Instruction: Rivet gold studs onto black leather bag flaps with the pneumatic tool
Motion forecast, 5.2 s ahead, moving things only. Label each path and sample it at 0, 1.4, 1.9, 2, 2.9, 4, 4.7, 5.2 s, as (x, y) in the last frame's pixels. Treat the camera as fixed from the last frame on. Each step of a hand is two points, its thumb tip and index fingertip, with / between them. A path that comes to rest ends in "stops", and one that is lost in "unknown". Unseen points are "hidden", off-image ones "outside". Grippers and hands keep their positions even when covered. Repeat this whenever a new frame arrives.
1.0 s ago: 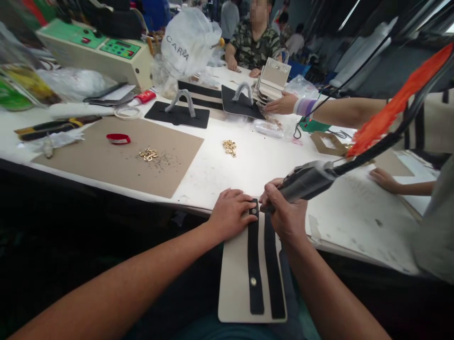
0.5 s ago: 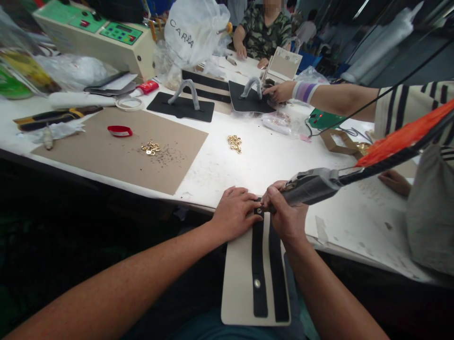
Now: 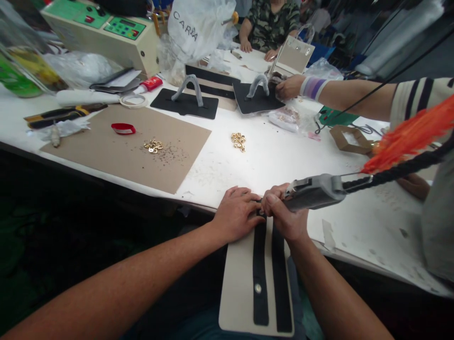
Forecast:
gray hanging power driver: (311, 194) (324, 205) (342, 217) stops
black bag flap with striped beige lining: (256, 274) (255, 254) (249, 255) (250, 255) (241, 257) (252, 252) (256, 267) (262, 252)
left hand: (263, 218)/(265, 210) (260, 218)/(262, 204) (261, 219)/(251, 217) (262, 220)/(251, 217) (246, 251)/(255, 237) (267, 254)/(267, 237) (276, 255)/(275, 244) (270, 233)/(276, 230)
right hand: (267, 195)/(272, 206) (316, 217)/(328, 201) (347, 259)/(350, 244) (325, 271)/(320, 259) (280, 266)/(279, 252) (272, 241)/(271, 238) (282, 270)/(268, 266) (308, 250)/(288, 236)

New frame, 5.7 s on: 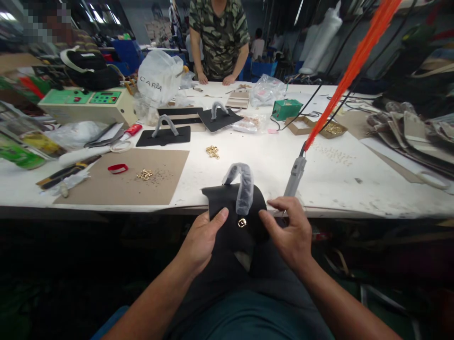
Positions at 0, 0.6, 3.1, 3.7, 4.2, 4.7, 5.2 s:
black bag flap with striped beige lining: (236, 215) (238, 237) (440, 95) (440, 95) hidden hidden hidden
black bag flap with striped beige lining: (219, 118) (219, 118) (219, 118) (219, 118) (211, 118) (207, 127) (174, 229)
left hand: (232, 208)/(238, 204) (243, 220)/(237, 207) (242, 183)/(239, 190) (237, 192)/(241, 198) unknown
right hand: (260, 210)/(267, 201) (257, 235)/(253, 231) outside/(450, 124) (227, 164)/(232, 176) (199, 115)/(202, 113) (199, 98)/(202, 93) (157, 203)/(162, 200)

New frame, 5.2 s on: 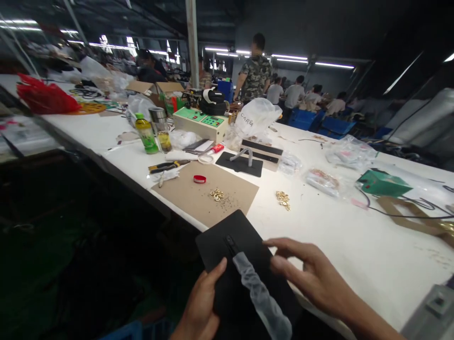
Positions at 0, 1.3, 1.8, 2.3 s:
black bag flap with striped beige lining: (245, 279) hidden hidden outside

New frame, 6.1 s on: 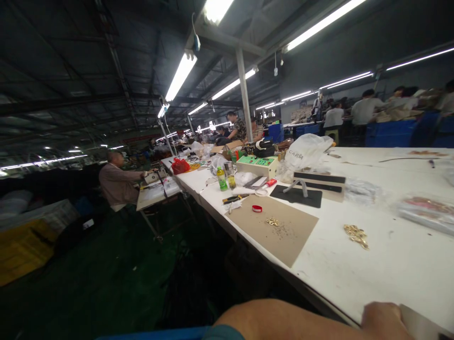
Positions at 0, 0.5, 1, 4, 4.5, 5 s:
black bag flap with striped beige lining: (422, 326) (413, 318) outside hidden hidden hidden
left hand: outside/(438, 323) outside/(404, 331) (443, 339)/(449, 329) unknown

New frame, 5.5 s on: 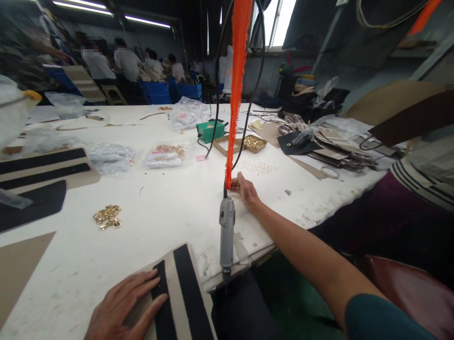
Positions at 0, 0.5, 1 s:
black bag flap with striped beige lining: (174, 300) (174, 311) (172, 320)
right hand: (239, 171)/(227, 183) (246, 199)/(245, 198) (244, 203)/(242, 203)

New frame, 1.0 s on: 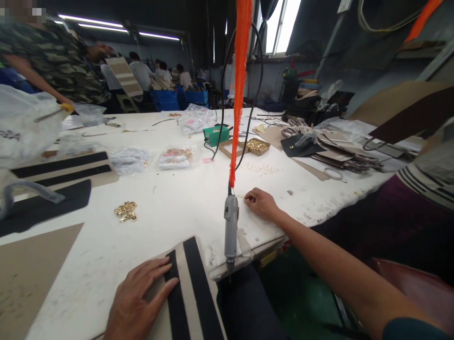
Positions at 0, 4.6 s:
gray hanging power driver: (231, 228) (187, 231)
black bag flap with striped beige lining: (183, 297) outside
left hand: (176, 281)/(172, 266) (176, 294)/(169, 280)
right hand: (247, 201)/(245, 201) (152, 260)/(167, 248)

